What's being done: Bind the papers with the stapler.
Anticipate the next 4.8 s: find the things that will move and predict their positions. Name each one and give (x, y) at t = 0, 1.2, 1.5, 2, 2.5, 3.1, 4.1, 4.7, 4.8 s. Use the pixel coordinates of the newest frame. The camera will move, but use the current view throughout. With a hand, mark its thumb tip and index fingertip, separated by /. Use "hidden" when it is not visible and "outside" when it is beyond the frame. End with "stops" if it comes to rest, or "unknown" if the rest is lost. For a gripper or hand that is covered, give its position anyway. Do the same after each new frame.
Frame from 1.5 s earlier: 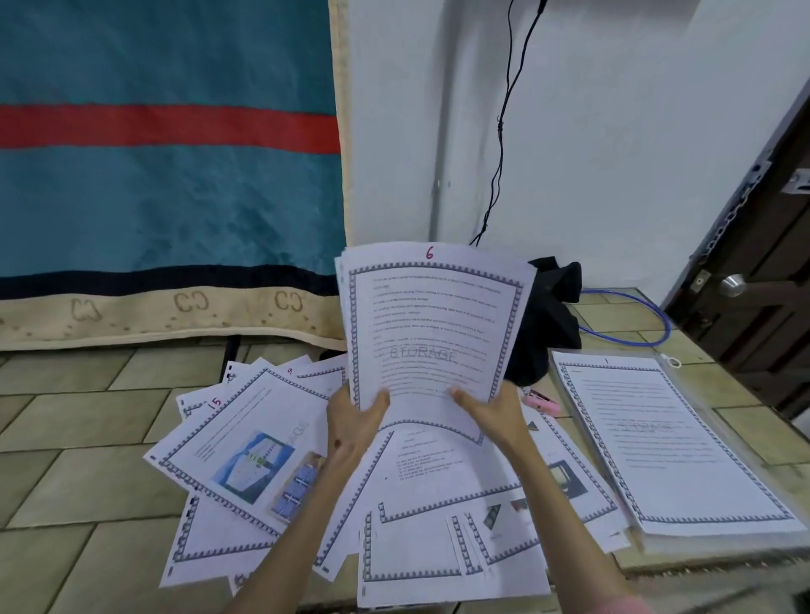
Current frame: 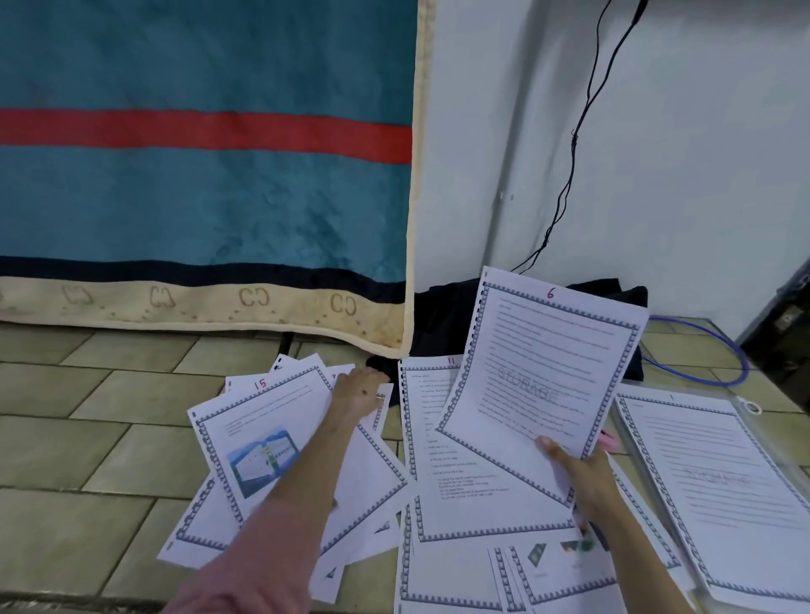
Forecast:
paper stack with top page numbered 6: (542, 384) (554, 389) (559, 383) (559, 383) (560, 379) (580, 291) (498, 318) (513, 371) (504, 364)
printed sheet numbered 9: (339, 386) (369, 354) (365, 353) (364, 352) (379, 353) (437, 252) hidden hidden hidden
picture sheet numbered 15: (285, 462) (285, 462) (285, 462) (285, 462) (285, 462) (285, 462) (285, 462) (271, 537) (277, 512)
left hand: (378, 396)/(386, 376) (378, 320)/(390, 281) (311, 353)/(299, 347) (333, 364)/(324, 351) (337, 340)/(335, 331) (383, 209)/(397, 195) (429, 337)/(422, 317) (413, 465)/(372, 427) (423, 475)/(396, 422)
right hand: (539, 438)/(542, 427) (545, 439)/(554, 422) (547, 438)/(554, 420) (549, 439)/(557, 410) (550, 438)/(555, 411) (553, 357)/(556, 353) (500, 374)/(512, 347) (535, 378)/(545, 372) (538, 379)/(550, 372)

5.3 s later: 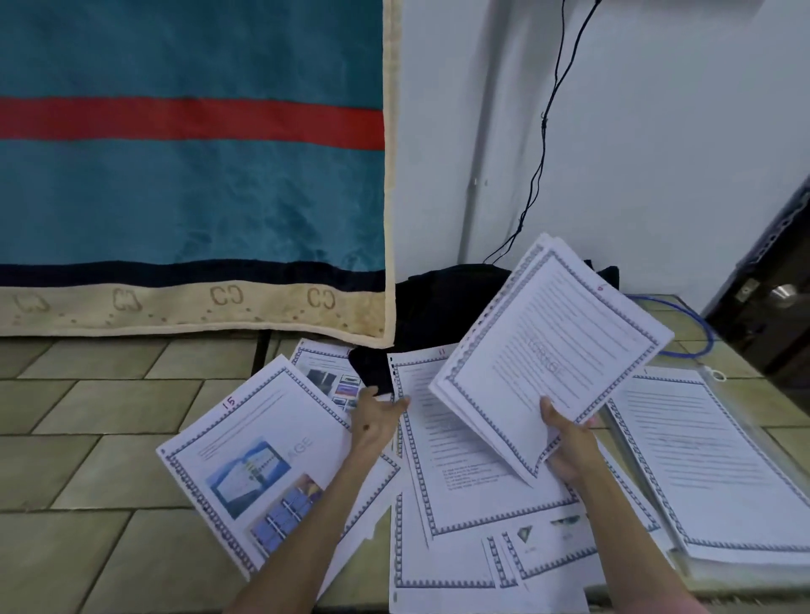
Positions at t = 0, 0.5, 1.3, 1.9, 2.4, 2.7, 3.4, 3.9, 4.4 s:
paper stack with top page numbered 6: (551, 354) (590, 357) (580, 359) (578, 355) (597, 358) (590, 351) (573, 361) (482, 356) (443, 388)
printed sheet numbered 10: (499, 561) (499, 561) (499, 561) (480, 482) (340, 448) (306, 449) (325, 437) (327, 475) (283, 419)
printed sheet numbered 11: (468, 456) (450, 412) (313, 454) (208, 574) stops
picture sheet numbered 14: (563, 525) (563, 525) (563, 525) (563, 525) (428, 453) (397, 450) (406, 483) (453, 417) (453, 417)
left hand: (409, 396)/(378, 388) (376, 378)/(384, 383) (239, 415)/(228, 408) (458, 407)/(458, 415) (358, 389)/(345, 393) (330, 389)/(304, 390) (357, 417)/(361, 414) (316, 405)/(279, 397) (230, 355)/(225, 352)
right hand: (541, 395)/(531, 391) (560, 405)/(527, 392) (557, 405)/(525, 393) (563, 411)/(530, 396) (576, 408)/(553, 391) (560, 408)/(543, 398) (557, 414)/(537, 400) (492, 406)/(479, 389) (467, 424)/(464, 416)

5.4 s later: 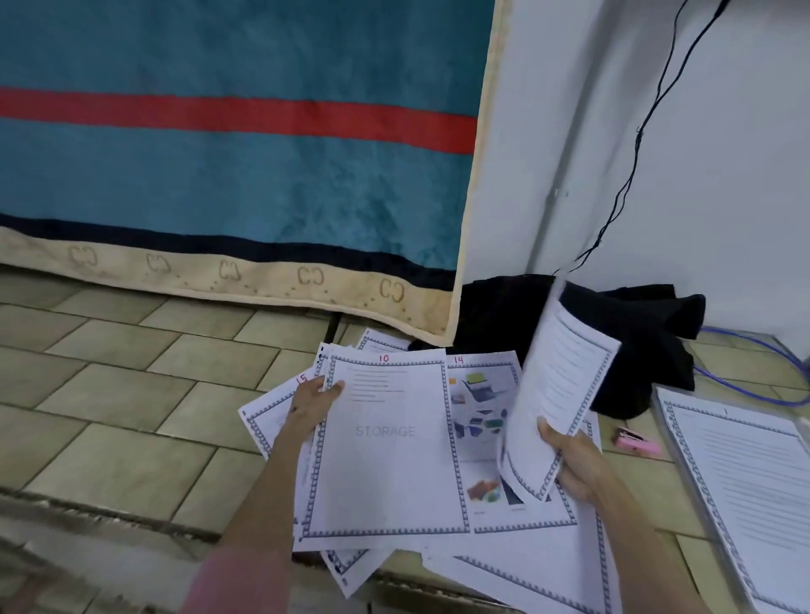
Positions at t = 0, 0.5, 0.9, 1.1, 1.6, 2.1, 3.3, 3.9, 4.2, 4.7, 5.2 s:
paper stack with top page numbered 6: (557, 386) (420, 438) (422, 439) (417, 439) (403, 442) (416, 407) (446, 364) (457, 339) (463, 348) (461, 351) (461, 355)
printed sheet numbered 10: (386, 441) (325, 451) (332, 453) (328, 458) hidden hidden hidden hidden hidden hidden hidden
left hand: (344, 381)/(338, 386) (348, 363)/(350, 397) (371, 406)/(363, 386) (378, 403)/(370, 389) (362, 395)/(358, 390) (371, 388)/(372, 366) (398, 301)/(389, 289) (409, 289)/(403, 283) (418, 335)/(415, 327) (431, 364)/(414, 346) (429, 365)/(420, 344)
right hand: (531, 421)/(525, 415) (454, 447)/(458, 424) (450, 447)/(454, 425) (445, 443)/(450, 420) (468, 441)/(459, 446) (457, 414)/(459, 395) (527, 315)/(519, 294) (500, 317)/(499, 311) (490, 372)/(497, 351) (482, 386)/(494, 365) (480, 390)/(488, 366)

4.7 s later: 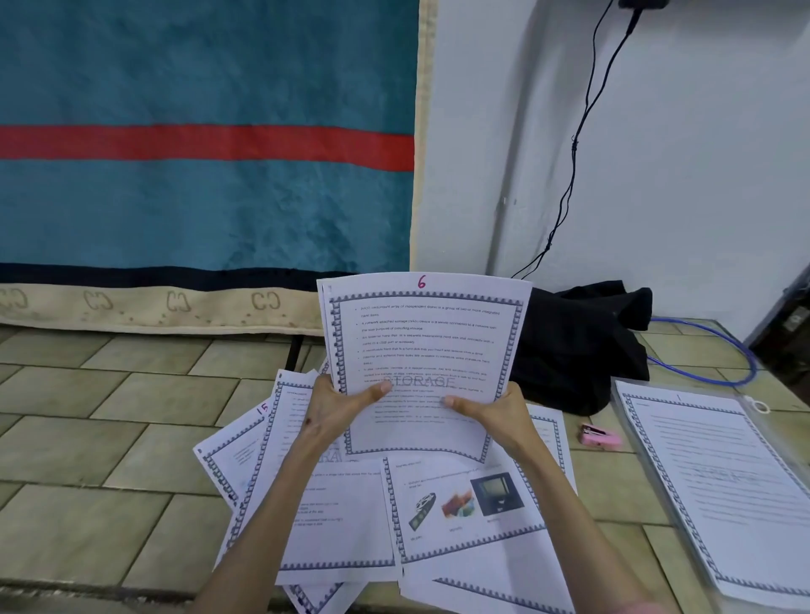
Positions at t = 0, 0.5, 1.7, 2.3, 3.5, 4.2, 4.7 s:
paper stack with top page numbered 6: (421, 367) (421, 371) (443, 452) (471, 457) (478, 480) (476, 477) (429, 473)
small pink stapler: (600, 438) (600, 438) (583, 426) (492, 329) (471, 337) (467, 329) (550, 364)
left hand: (392, 383)/(374, 367) (386, 386)/(380, 363) (412, 381)/(413, 380) (445, 390)/(449, 384) (468, 398)/(467, 400) (455, 395)/(462, 392) (401, 399)/(404, 395)
right hand: (445, 401)/(455, 378) (443, 405)/(449, 380) (588, 426)/(586, 419) (479, 350)/(469, 304) (448, 356)/(440, 335) (442, 343)/(439, 338) (538, 356)/(550, 380)

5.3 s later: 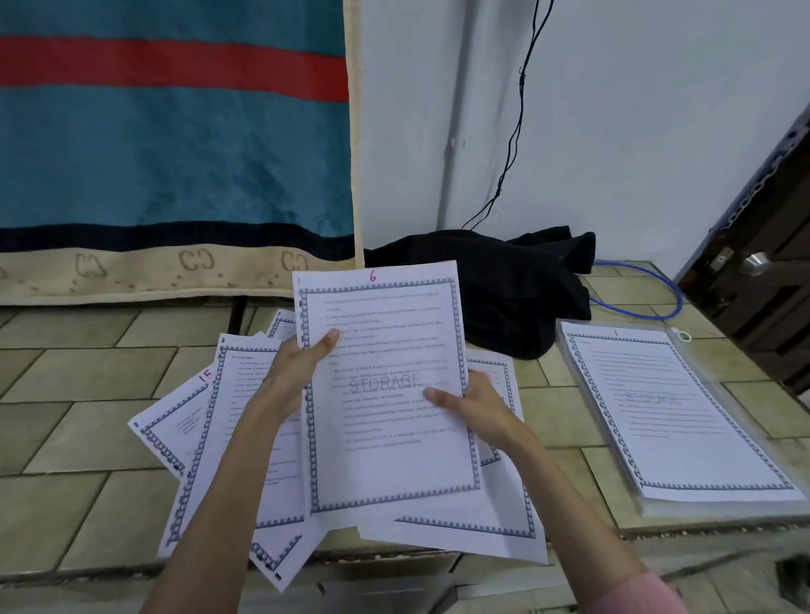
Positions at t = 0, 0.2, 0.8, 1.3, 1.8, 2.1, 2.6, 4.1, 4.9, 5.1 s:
paper stack with top page numbered 6: (386, 386) (404, 329) (545, 323) (659, 394) (643, 397) (645, 399) (658, 397) stops
printed sheet numbered 11: (247, 437) (247, 437) (247, 437) (247, 437) (247, 437) (247, 437) (247, 437) (268, 395) (399, 432) (393, 434)
left hand: (339, 331)/(345, 324) (361, 327)/(357, 309) (501, 341)/(500, 325) (640, 414)/(602, 393) (628, 415)/(592, 377) (623, 420)/(595, 386) (464, 385)/(465, 367) (240, 295)/(244, 293) (349, 375)/(353, 371) (344, 375)/(348, 377)
right hand: (424, 389)/(420, 375) (449, 348)/(448, 336) (621, 351)/(616, 351) (760, 410)/(751, 388) (698, 410)/(706, 400) (692, 411)/(703, 392) (571, 373)/(570, 356) (342, 413)/(346, 378) (508, 367)/(497, 353) (469, 393)/(467, 369)

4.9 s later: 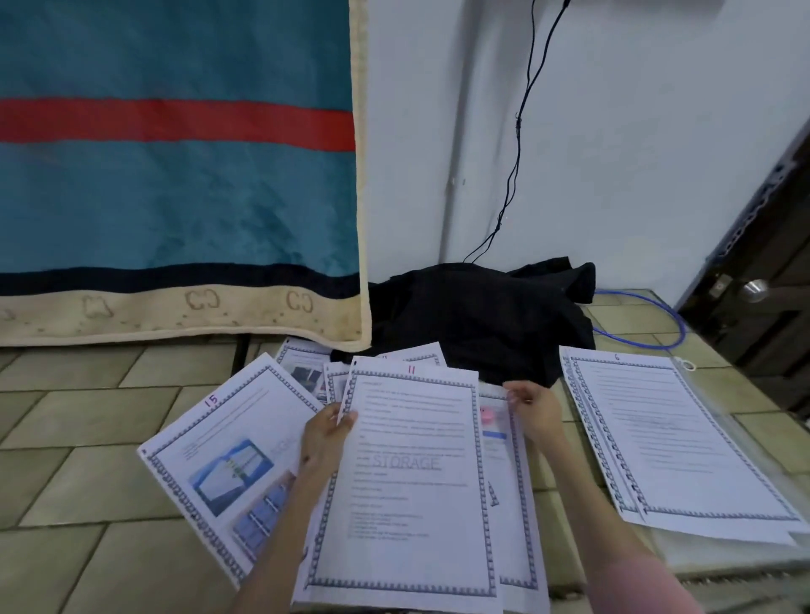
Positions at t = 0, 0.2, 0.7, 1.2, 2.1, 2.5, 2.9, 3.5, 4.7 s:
printed sheet numbered 11: (408, 475) (408, 472) (402, 450) (390, 464) (385, 477) (387, 463) (384, 476) (449, 500) (400, 448)
printed sheet numbered 12: (513, 494) (513, 494) (513, 494) (498, 510) (516, 353) (462, 425) (465, 388) hidden hidden
picture sheet numbered 13: (304, 365) (304, 365) (304, 365) (304, 365) (304, 365) (304, 365) (304, 365) (304, 365) (322, 407)
picture sheet numbered 15: (234, 471) (234, 471) (234, 471) (234, 471) (234, 471) (234, 471) (234, 471) (229, 496) (223, 517)
small pink stapler: (489, 417) (485, 414) (554, 411) stops
left hand: (355, 414)/(360, 410) (350, 415)/(355, 416) (331, 400)/(334, 400) (331, 407)/(334, 408) (338, 403)/(344, 396) (326, 409)/(334, 405) (333, 409)/(335, 403) (327, 434)/(341, 423) (315, 400)/(286, 368)
right hand: (516, 403)/(504, 388) (477, 430)/(474, 405) (549, 416)/(575, 426) (496, 429)/(500, 430) (591, 337)/(581, 346) (450, 397)/(436, 410) (443, 431)/(438, 419) (502, 447)/(493, 427) (470, 421)/(465, 405)

